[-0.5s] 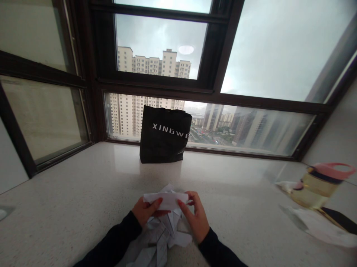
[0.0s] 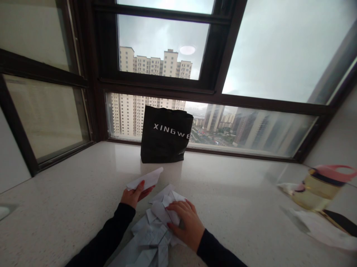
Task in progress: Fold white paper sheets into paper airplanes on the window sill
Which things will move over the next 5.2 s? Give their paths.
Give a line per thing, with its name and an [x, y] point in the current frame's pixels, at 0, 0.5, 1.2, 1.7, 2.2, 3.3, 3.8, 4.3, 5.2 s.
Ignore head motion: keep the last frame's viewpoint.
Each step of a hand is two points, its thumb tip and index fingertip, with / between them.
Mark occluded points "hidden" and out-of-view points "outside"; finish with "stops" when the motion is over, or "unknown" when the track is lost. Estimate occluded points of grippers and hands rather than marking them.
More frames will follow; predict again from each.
white folded paper boat: [146, 180] [148, 181] [146, 180] [147, 181] [146, 180] [158, 201] [161, 204] [165, 207] [166, 209]
white folded paper with pointed flaps: hidden hidden [192, 190] [193, 196] [198, 197] stops
left hand: [146, 184]/[147, 184] [147, 185]/[149, 183] [147, 183]/[147, 183] [146, 184]/[147, 182] [145, 184]/[146, 183] [166, 209]/[168, 211] [166, 218]/[172, 216] [164, 215]/[170, 217] [164, 221]/[171, 218]
right hand: [172, 226]/[165, 210] [176, 216]/[174, 196] [195, 197]/[196, 184] [197, 200]/[193, 188] [153, 227]/[151, 209] [178, 203]/[178, 198] [173, 207]/[171, 202] [172, 207]/[171, 203] [171, 210]/[169, 205]

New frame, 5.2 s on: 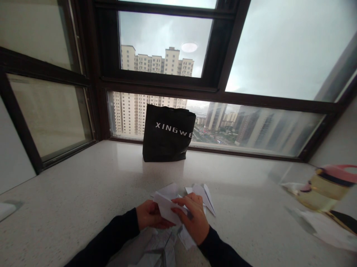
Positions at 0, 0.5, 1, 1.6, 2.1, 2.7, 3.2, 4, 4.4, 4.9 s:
white folded paper boat: [168, 208] [168, 207] [168, 207] [164, 203] [166, 209] [172, 199] [150, 179] [149, 179] [152, 182] [153, 183]
white paper airplane: [170, 190] [170, 190] [170, 190] [170, 190] [170, 190] [170, 190] [170, 190] [187, 195] [174, 221] [174, 221]
white folded paper with pointed flaps: [202, 197] [202, 197] [202, 197] [202, 197] [202, 197] [202, 197] hidden hidden [195, 195] [198, 195]
left hand: [167, 220]/[174, 217] [168, 228]/[174, 218] [167, 219]/[173, 216] [161, 208]/[161, 195] [165, 215]/[157, 213] [164, 199]/[163, 195] [147, 181]/[145, 185] [146, 182]/[146, 184] [151, 184]/[150, 188] [151, 184]/[150, 188]
right hand: [174, 209]/[172, 204] [174, 208]/[172, 203] [174, 208]/[173, 199] [171, 210]/[171, 211] [169, 215]/[169, 215] [175, 203]/[174, 203] [183, 188]/[182, 181] [196, 190]/[195, 186] [201, 199]/[199, 190] [205, 201]/[208, 188]

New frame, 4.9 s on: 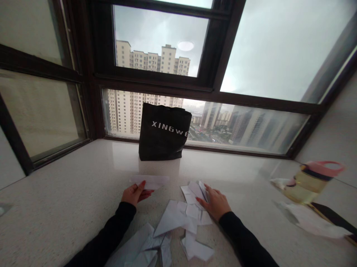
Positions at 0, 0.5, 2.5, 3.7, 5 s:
white folded paper with square flaps: [190, 215] [190, 215] [190, 215] [193, 195] [173, 205]
white folded paper with pointed flaps: [194, 192] [194, 192] [190, 187] [171, 198] [171, 198]
small white folded paper: [204, 218] [204, 218] [204, 218] [204, 218] [195, 213]
right hand: [200, 197]/[203, 185] [201, 197]/[203, 186] [201, 191]/[195, 185] [199, 191]/[201, 191] [191, 222]/[196, 209]

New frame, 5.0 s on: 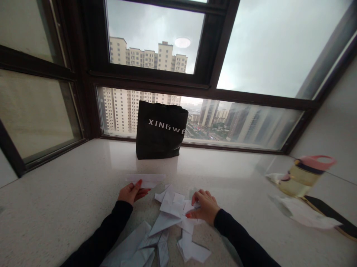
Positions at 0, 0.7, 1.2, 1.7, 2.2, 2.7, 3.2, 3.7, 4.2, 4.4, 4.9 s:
white paper airplane: [163, 222] [163, 222] [148, 228] [158, 194] [175, 183] [167, 220] [178, 228] [173, 247] [174, 239] [177, 223] [178, 221]
small white folded paper: [192, 210] [185, 205] stops
left hand: [143, 183]/[143, 185] [143, 182]/[144, 185] [144, 181]/[144, 185] [141, 179]/[141, 182] [146, 184]/[146, 186] [145, 183]/[146, 186] [146, 184]/[146, 188] [146, 183]/[146, 188] [145, 182]/[144, 187] [141, 182]/[139, 189] [138, 180]/[135, 189]
right hand: [189, 218]/[193, 206] [189, 196]/[187, 194] [143, 244]/[141, 225] [172, 193]/[173, 192] [185, 182]/[185, 178] [177, 204]/[174, 200] [187, 200]/[178, 194] [174, 247]/[174, 219] [174, 222]/[180, 216] [182, 204]/[188, 203] [183, 204]/[187, 202]

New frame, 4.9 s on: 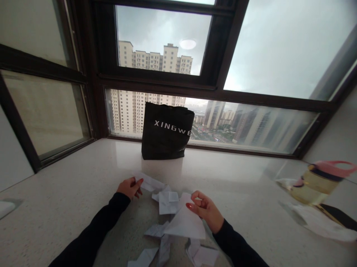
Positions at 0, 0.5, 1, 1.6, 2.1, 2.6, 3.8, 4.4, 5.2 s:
white folded paper boat: [151, 184] [173, 207] [178, 211] [176, 212] [184, 212] [203, 180] [207, 177] stops
white paper airplane: [186, 222] [170, 233] stops
white folded paper with square flaps: [168, 202] [168, 202] [168, 202] [168, 202] [168, 202] hidden [168, 198] [165, 195] [159, 183]
small white folded paper: [191, 207] [191, 207] [191, 207] [191, 207] [191, 207] [191, 207] [185, 206] [192, 199] [186, 204]
left hand: [144, 179]/[141, 188] [176, 212]/[169, 223] [184, 235]/[175, 226] [177, 220]/[177, 203] [173, 214]/[168, 219] [162, 200]/[165, 198] [168, 205]/[161, 215] [162, 202]/[160, 199] [154, 187]/[151, 179]
right hand: [189, 205]/[193, 204] [184, 209]/[183, 212] [185, 213]/[184, 216] [185, 212]/[183, 214] [183, 216]/[184, 215] [208, 174]/[207, 172] [185, 213]/[188, 204] [200, 192]/[199, 198] [188, 205]/[189, 195]

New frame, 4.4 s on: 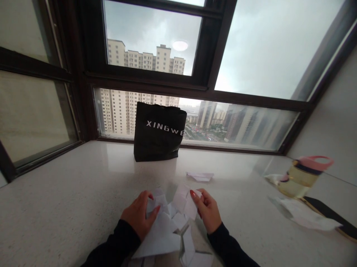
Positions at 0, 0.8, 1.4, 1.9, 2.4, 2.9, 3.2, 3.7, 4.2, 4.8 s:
white folded paper with square flaps: [155, 200] [149, 188] [153, 196] [157, 200] [159, 200] [166, 212] [166, 207] [168, 207] [169, 210] [172, 210]
small white folded paper: [185, 201] [179, 206] [181, 198] [175, 199] [177, 206] [176, 208] [178, 209] [177, 212] [175, 215] [176, 215]
left hand: [155, 206]/[152, 203] [146, 190]/[143, 182] [153, 198]/[153, 195] [152, 200]/[161, 198] [159, 210]/[164, 198] [160, 214]/[167, 205] [164, 212]/[167, 208] [166, 214]/[168, 211] [165, 213]/[164, 208] [164, 216]/[170, 212]
right hand: [193, 193]/[192, 199] [181, 207]/[183, 197] [188, 197]/[187, 194] [185, 204]/[182, 204] [187, 202]/[187, 204] [177, 217]/[179, 209] [177, 215]/[176, 209] [175, 217]/[176, 213] [175, 217]/[175, 210] [176, 215]/[175, 205]

